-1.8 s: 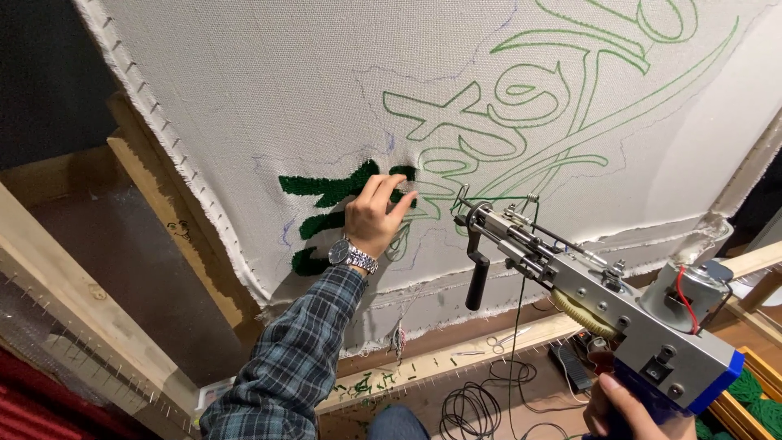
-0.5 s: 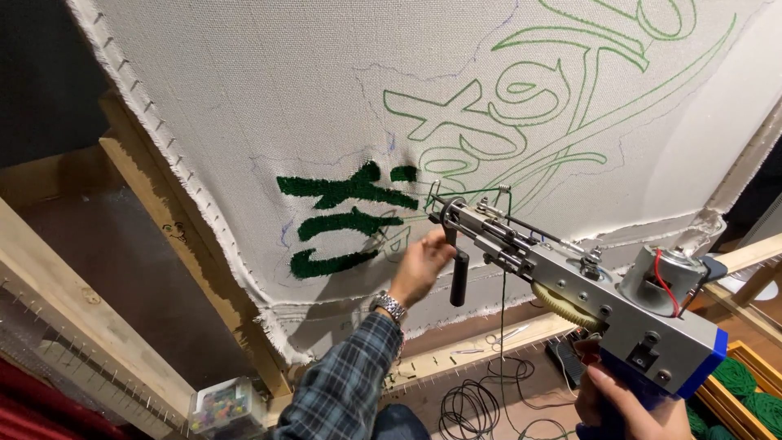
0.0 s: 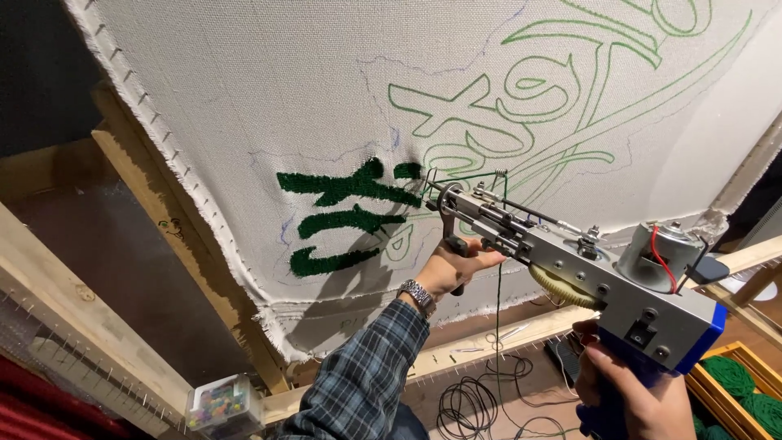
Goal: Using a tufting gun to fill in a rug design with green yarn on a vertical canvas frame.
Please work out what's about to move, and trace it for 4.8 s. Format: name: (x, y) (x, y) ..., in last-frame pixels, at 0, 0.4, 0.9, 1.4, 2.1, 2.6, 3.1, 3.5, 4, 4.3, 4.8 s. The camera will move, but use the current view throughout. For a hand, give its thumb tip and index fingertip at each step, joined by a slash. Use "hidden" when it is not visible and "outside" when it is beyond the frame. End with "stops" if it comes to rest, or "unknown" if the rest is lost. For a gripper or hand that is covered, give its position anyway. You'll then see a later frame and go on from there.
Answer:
silver and blue tufting gun: (593, 279) (583, 270) (571, 258) (537, 235) (542, 236) (585, 266) (575, 258) (547, 237) (508, 240) (508, 234) (515, 224)
left hand: (503, 255)/(468, 259) (496, 254)/(472, 254) (490, 244)/(486, 250) (473, 223)/(445, 231) (474, 223)/(441, 227) (499, 245)/(473, 247) (498, 240)/(471, 244) (483, 231)/(457, 233) (460, 219)/(444, 227) (453, 218)/(445, 222) (461, 214)/(460, 215)
right hand: (591, 349)/(580, 340) (584, 339)/(571, 324) (568, 323)/(555, 307) (529, 299)/(527, 288) (528, 297)/(536, 288) (581, 336)/(572, 317) (571, 326)/(563, 307) (542, 318)/(550, 307) (495, 297)/(503, 276) (495, 290)/(498, 281) (503, 288)/(508, 270)

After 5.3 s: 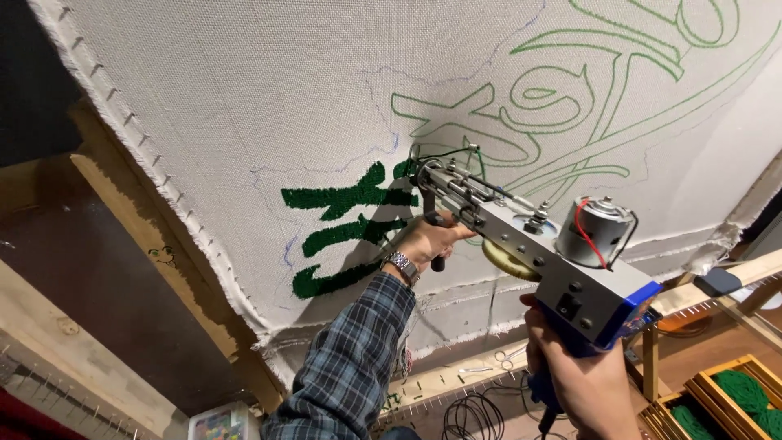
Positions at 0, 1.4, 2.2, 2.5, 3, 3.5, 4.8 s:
silver and blue tufting gun: (541, 251) (620, 310) (527, 257) (508, 257) (515, 257) (520, 252) (674, 311)
left hand: (476, 231)/(452, 231) (517, 278)/(495, 283) (468, 239)/(453, 242) (450, 239)/(443, 246) (461, 233)/(452, 234) (464, 224)/(460, 226) (554, 273)/(553, 279)
right hand: (532, 328)/(528, 311) (617, 387)/(605, 365) (525, 332)/(531, 339) (503, 328)/(508, 329) (509, 321)/(502, 310) (508, 315)/(504, 311) (664, 390)/(633, 352)

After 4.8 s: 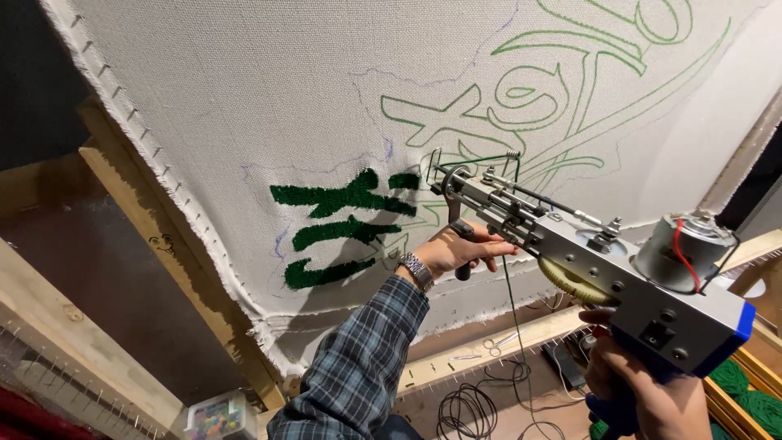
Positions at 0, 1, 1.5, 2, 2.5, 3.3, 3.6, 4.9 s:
silver and blue tufting gun: (613, 275) (553, 264) (559, 265) (575, 275) (588, 287) (577, 280) (566, 268) (497, 248)
left hand: (514, 248)/(515, 256) (482, 249)/(482, 254) (480, 247)/(472, 255) (488, 257)/(481, 262) (492, 264)/(477, 275) (486, 255)/(466, 261) (480, 249)/(457, 253) (443, 230)/(441, 234)
right hand: (603, 342)/(581, 314) (549, 332)/(539, 306) (551, 331)/(539, 309) (573, 343)/(558, 326) (586, 354)/(564, 330) (575, 344)/(558, 324) (563, 333)/(548, 317) (484, 302)/(482, 294)

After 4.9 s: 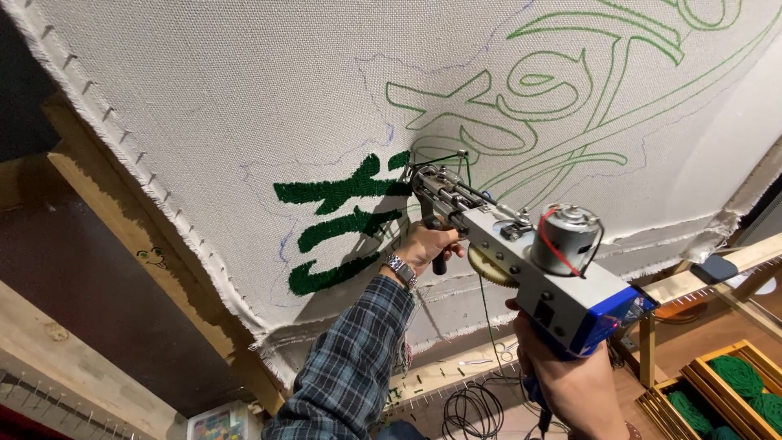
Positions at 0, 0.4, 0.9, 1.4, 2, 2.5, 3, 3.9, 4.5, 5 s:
silver and blue tufting gun: (523, 259) (537, 249) (521, 259) (526, 252) (530, 238) (567, 251) (653, 300) (614, 296) (577, 261) (524, 238)
left hand: (459, 235)/(457, 239) (473, 237)/(458, 238) (464, 234)/(457, 234) (461, 228)/(451, 230) (463, 215)/(460, 218) (488, 235)/(458, 231) (537, 262)/(531, 276) (519, 270)/(502, 276) (498, 245)/(479, 248) (467, 223)/(459, 224)
right hand: (514, 326)/(509, 314) (531, 328)/(532, 318) (520, 318)/(509, 306) (520, 325)/(524, 321) (518, 309)/(513, 294) (560, 327)/(546, 306) (645, 380)/(621, 351) (620, 381)/(599, 352) (577, 343)/(562, 320) (526, 318)/(524, 299)

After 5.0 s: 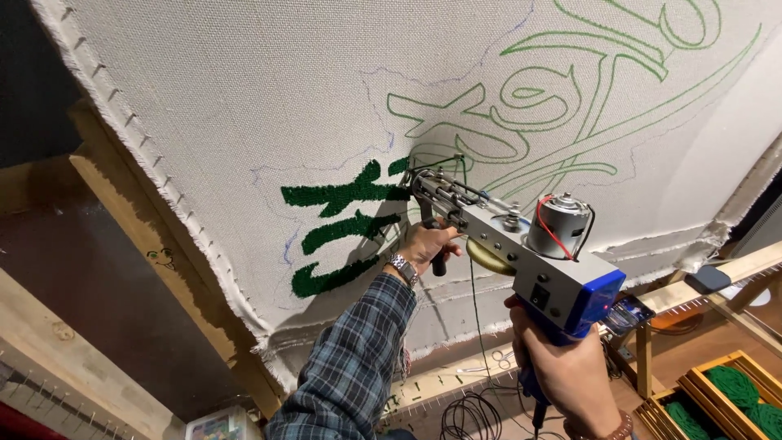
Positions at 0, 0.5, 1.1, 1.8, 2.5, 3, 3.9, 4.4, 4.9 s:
silver and blue tufting gun: (517, 247) (523, 240) (558, 253) (650, 315) (612, 313) (621, 312) (637, 338) (636, 344) (640, 346)
left hand: (462, 232)/(454, 234) (465, 219)/(459, 229) (486, 241)/(488, 244) (535, 270)/(496, 276) (513, 283)/(484, 280) (503, 286)/(488, 254) (424, 206)/(423, 206) (447, 208)/(437, 182) (435, 177)/(428, 161)
right hand: (518, 325)/(516, 306) (518, 310)/(513, 295) (555, 330)/(541, 306) (644, 394)/(615, 361) (613, 397)/(607, 378) (621, 389)/(602, 366) (626, 412)/(600, 382) (626, 414)/(606, 387) (629, 417)/(607, 390)

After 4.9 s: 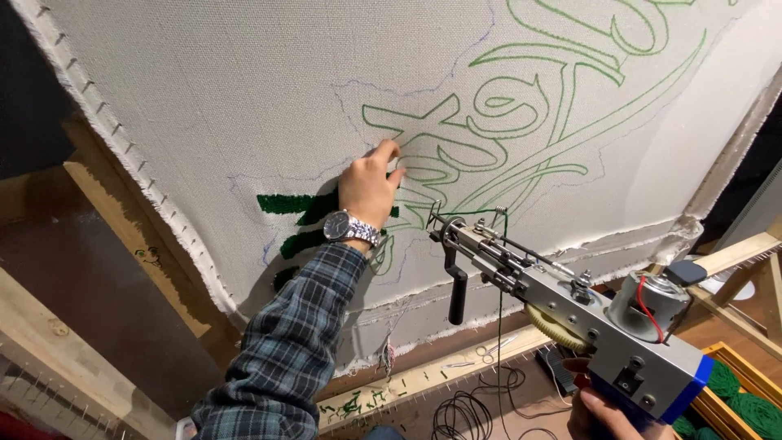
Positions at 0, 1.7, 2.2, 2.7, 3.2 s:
silver and blue tufting gun: (593, 320) (579, 330) (496, 355) (434, 401) (410, 401)
left hand: (405, 172)/(398, 158) (391, 241)/(387, 247) (432, 361)/(435, 363) (384, 435)/(381, 430) outside
right hand: (582, 385)/(565, 363) (579, 398)/(559, 375) (540, 407)/(533, 393) outside/(467, 419) outside/(442, 411)

